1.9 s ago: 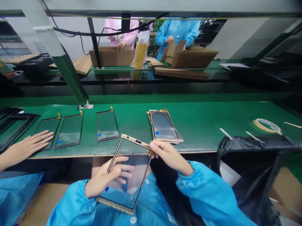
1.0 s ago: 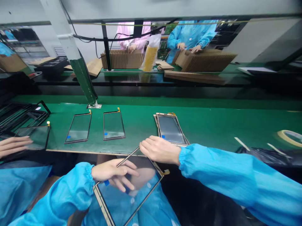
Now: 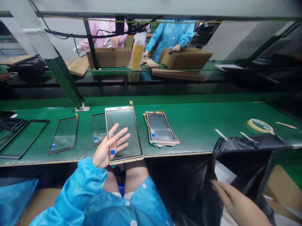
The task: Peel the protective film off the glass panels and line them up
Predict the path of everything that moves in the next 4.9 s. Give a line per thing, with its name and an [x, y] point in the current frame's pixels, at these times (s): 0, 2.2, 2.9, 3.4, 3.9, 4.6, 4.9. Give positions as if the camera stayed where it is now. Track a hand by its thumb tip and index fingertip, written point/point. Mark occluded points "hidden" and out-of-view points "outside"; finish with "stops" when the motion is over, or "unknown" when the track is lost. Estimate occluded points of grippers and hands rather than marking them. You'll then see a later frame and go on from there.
black-framed glass panel: [124, 134] [110, 139] [59, 142] [128, 127] [128, 126] [127, 122] [127, 122]
left hand: [117, 136]/[117, 125] [105, 139]/[105, 132] [43, 140]/[47, 134] [124, 122]/[123, 120] [129, 124]/[123, 114] [157, 123]/[158, 125] [155, 128]/[158, 121]
right hand: [199, 176]/[196, 176] [164, 133]/[163, 130] unknown

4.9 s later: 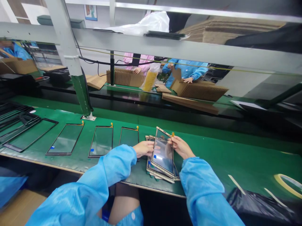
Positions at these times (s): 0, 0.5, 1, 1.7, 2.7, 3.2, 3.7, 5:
black-framed glass panel: [163, 152] [164, 151] [164, 152] [152, 167] outside [113, 179] [125, 152] [128, 176]
left hand: [156, 153]/[161, 146] [155, 147]/[155, 142] [155, 143]/[159, 141] [152, 161]/[152, 155] [97, 209]/[107, 202] [114, 168]/[120, 160] [119, 153]/[123, 143] [112, 163]/[128, 161]
right hand: [170, 135]/[170, 137] [172, 135]/[172, 136] [172, 133]/[170, 135] [174, 134]/[169, 143] [128, 172]/[131, 177] unknown

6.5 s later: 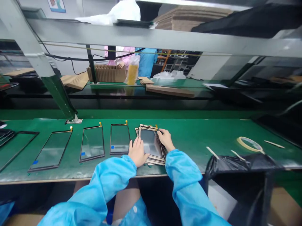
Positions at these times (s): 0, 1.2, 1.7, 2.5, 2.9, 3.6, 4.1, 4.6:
black-framed glass panel: [151, 143] [115, 186] [89, 214] [108, 165] [115, 150] [107, 159] [113, 169] [114, 164]
short beige backing strip: hidden hidden hidden hidden hidden hidden [108, 179] outside
left hand: [148, 153]/[144, 141] [113, 172]/[120, 168] [101, 196]/[107, 189] [107, 156]/[112, 150] [110, 148]/[113, 138] [103, 172]/[107, 154] [103, 163]/[115, 154] [106, 159]/[111, 152]
right hand: [156, 128]/[158, 129] [136, 148]/[139, 156] [120, 159]/[118, 165] unknown

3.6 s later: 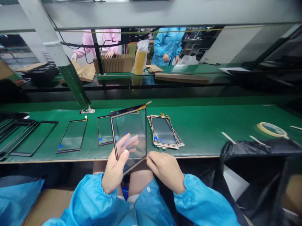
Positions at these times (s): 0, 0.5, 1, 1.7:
black-framed glass panel: [129, 139] [136, 147] [131, 147] [129, 144]
short beige backing strip: hidden [134, 155] [299, 204] hidden
left hand: [128, 150]/[129, 135] [125, 144]/[133, 138] [124, 143]/[127, 137] [125, 146]/[125, 137]
right hand: [150, 155]/[151, 163] [143, 144]/[146, 150] outside [169, 115]/[169, 117]

